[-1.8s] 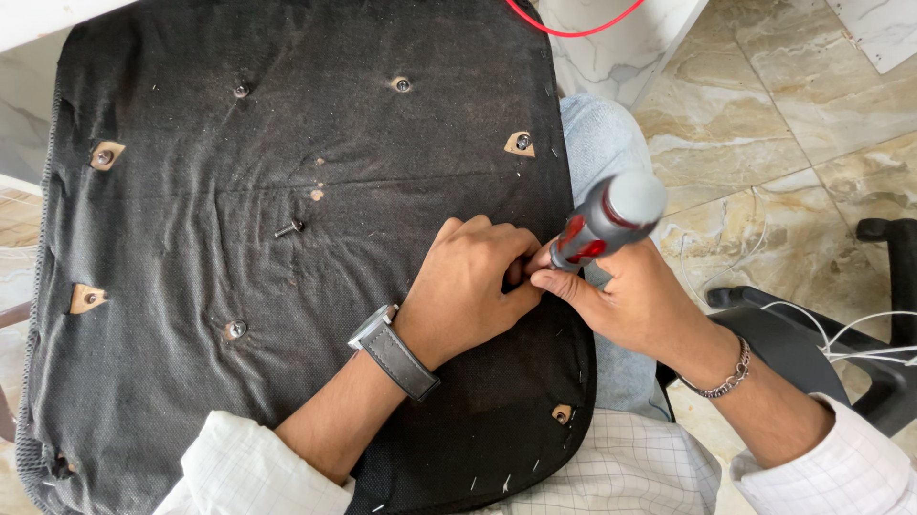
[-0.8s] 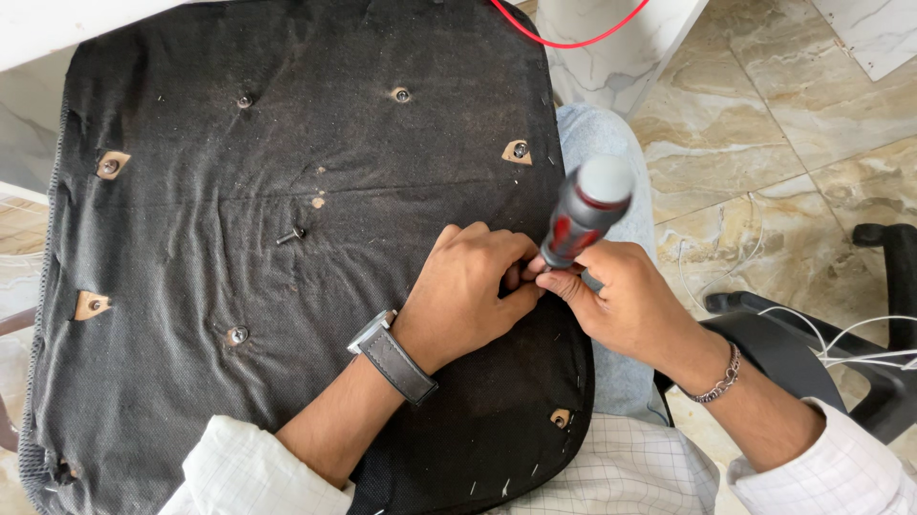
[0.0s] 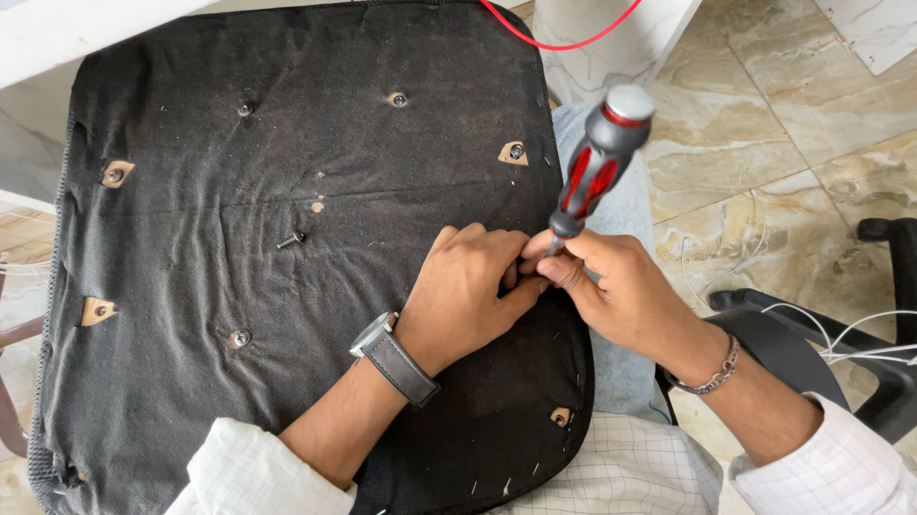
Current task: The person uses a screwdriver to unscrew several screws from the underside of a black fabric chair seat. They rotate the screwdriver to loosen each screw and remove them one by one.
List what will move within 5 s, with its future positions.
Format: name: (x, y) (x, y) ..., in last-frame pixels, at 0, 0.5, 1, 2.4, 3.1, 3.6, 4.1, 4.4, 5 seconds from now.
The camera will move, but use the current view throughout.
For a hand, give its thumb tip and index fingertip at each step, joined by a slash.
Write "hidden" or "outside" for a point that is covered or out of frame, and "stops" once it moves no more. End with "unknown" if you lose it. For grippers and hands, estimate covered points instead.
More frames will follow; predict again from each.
red and grey screwdriver: (587, 186) (577, 210) (545, 249) (575, 236) (428, 184) (403, 170) (454, 153) (349, 165) (367, 196)
black fabric chair seat: (314, 239) (314, 239) (314, 239) (326, 236) (427, 240) (390, 243) (310, 253) stops
small metal screw: (241, 339) (241, 339) (241, 339) (241, 339) (241, 339) (241, 339) (241, 339) (306, 342) (299, 348)
left hand: (539, 289)/(523, 276) (539, 289)/(524, 279) (531, 293)/(521, 275) (107, 281)/(24, 287) (216, 316)/(189, 333) (187, 313)/(206, 337) (317, 346)/(300, 314) (330, 353)/(327, 325) (324, 334)/(327, 312)
right hand: (539, 267)/(532, 259) (536, 282)/(536, 269) (518, 288)/(534, 272) (528, 277)/(533, 273) (469, 250)/(468, 269) (448, 238)/(445, 276) (456, 212)/(452, 254) (368, 225)/(393, 273) (318, 285)/(334, 300)

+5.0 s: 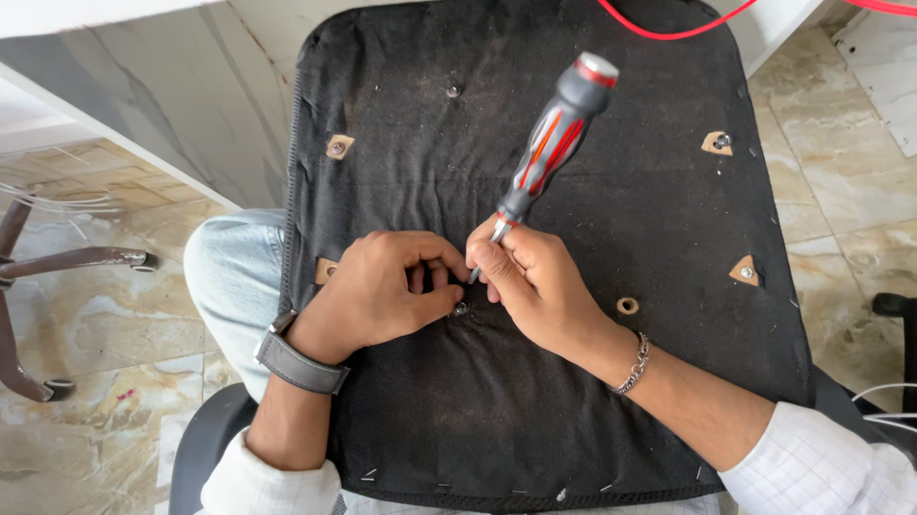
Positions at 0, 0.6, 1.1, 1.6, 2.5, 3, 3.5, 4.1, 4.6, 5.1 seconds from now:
red and grey screwdriver: (540, 164) (493, 201) (482, 195) (500, 192) (475, 203) (507, 178) (497, 184) (503, 203) (494, 208) (515, 194)
left hand: (458, 298)/(458, 276) (475, 298)/(446, 280) stops
right hand: (475, 247)/(472, 265) (443, 275)/(446, 266) (447, 259)/(455, 262) (458, 261)/(459, 263) (458, 271)/(457, 272) (469, 255)/(479, 249) (463, 268)/(464, 253) (465, 274)/(466, 253) (461, 275)/(455, 278) (472, 264)/(465, 265)

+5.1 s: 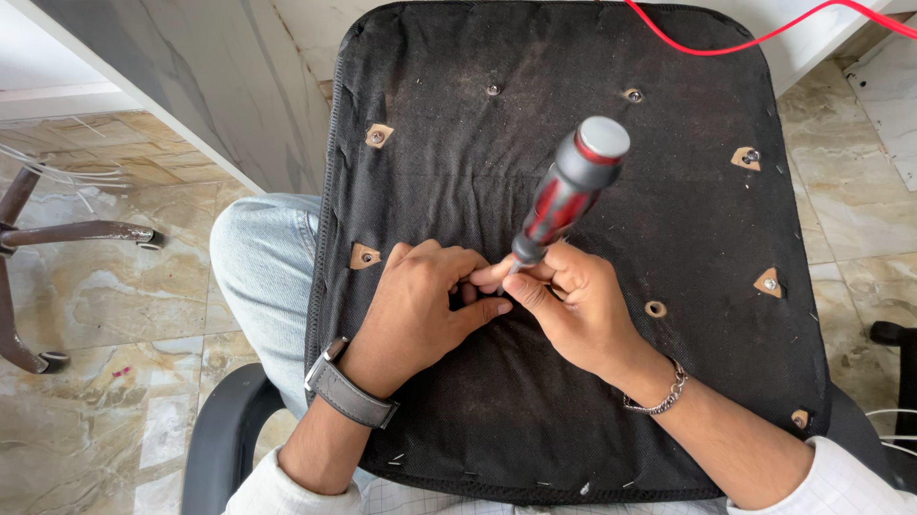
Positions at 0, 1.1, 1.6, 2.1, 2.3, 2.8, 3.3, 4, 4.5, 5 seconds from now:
red and grey screwdriver: (555, 212) (536, 218) (531, 220) (522, 216) (540, 202) (540, 190) (530, 223) (510, 243) (537, 220) (509, 227)
right hand: (507, 277)/(497, 277) (500, 286)/(493, 283) (498, 288)/(487, 288) (497, 285)/(483, 285) (499, 282)/(495, 283) (503, 283)/(486, 272) (503, 287)/(489, 290) (496, 298)/(486, 292) stops

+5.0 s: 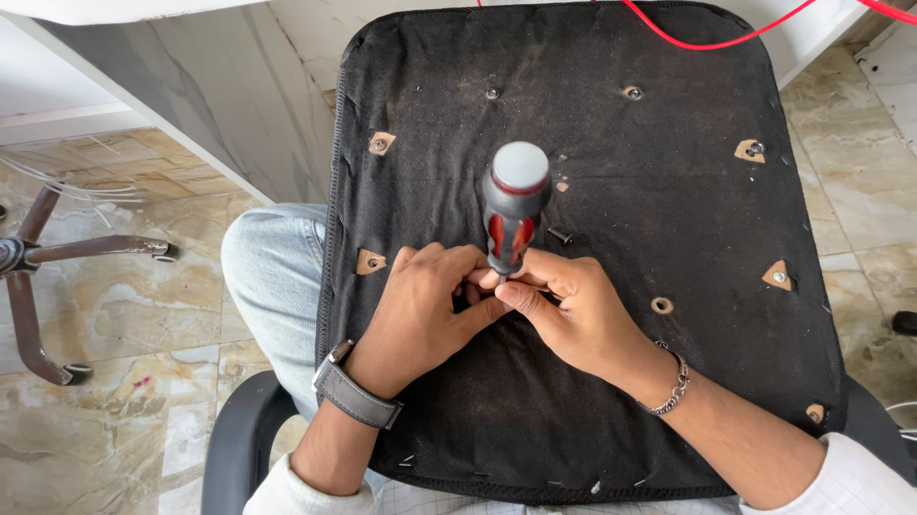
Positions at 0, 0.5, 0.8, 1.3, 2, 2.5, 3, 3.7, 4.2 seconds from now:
red and grey screwdriver: (512, 225) (527, 239) (506, 257) (576, 236) (570, 232) (552, 235) (564, 208) (546, 207) (566, 212)
left hand: (511, 305)/(484, 292) (502, 306)/(499, 265) (496, 308)/(481, 287) (512, 308)/(496, 290) stops
right hand: (499, 293)/(488, 281) (494, 301)/(492, 278) (489, 305)/(498, 293) (501, 297)/(502, 286) (504, 292)/(493, 282) (500, 297)/(491, 285) (509, 281)/(514, 270) (511, 283)/(497, 281) (506, 285)/(501, 277)

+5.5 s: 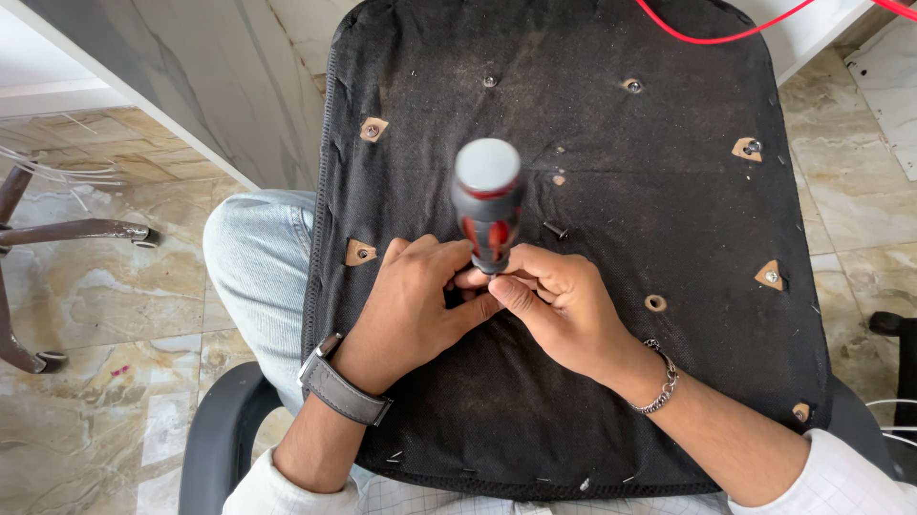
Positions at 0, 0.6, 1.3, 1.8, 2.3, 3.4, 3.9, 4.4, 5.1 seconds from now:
red and grey screwdriver: (490, 225) (536, 203) (562, 188) (546, 199) (492, 211) (533, 183) (534, 206) (499, 227) (512, 227)
right hand: (495, 286)/(476, 281) (498, 280)/(500, 271) (503, 277)/(496, 268) (501, 278)/(499, 271) (490, 288)/(508, 282) (496, 280)/(494, 268) (494, 285)/(502, 270) (487, 293)/(495, 285) (493, 292)/(490, 268)

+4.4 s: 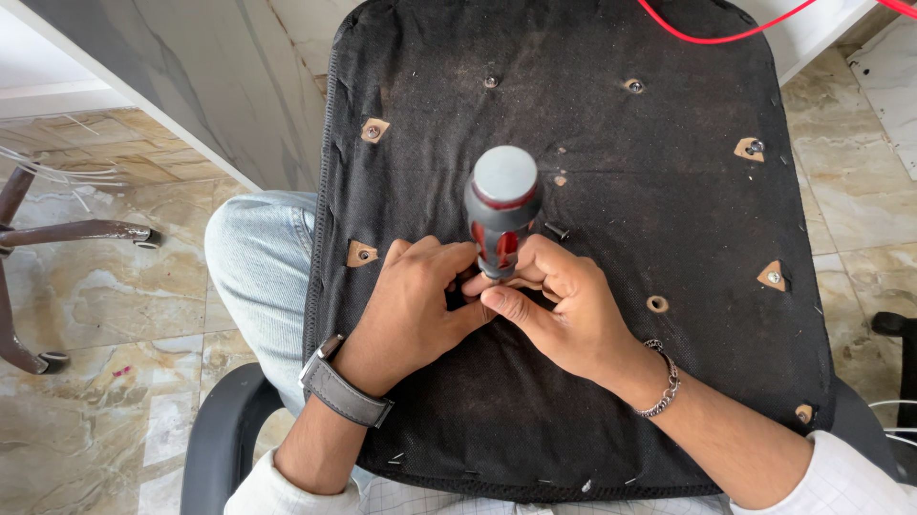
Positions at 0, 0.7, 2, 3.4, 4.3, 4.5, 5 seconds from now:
red and grey screwdriver: (500, 229) (513, 229) (470, 247) (537, 213) (493, 222) (556, 185) (567, 191)

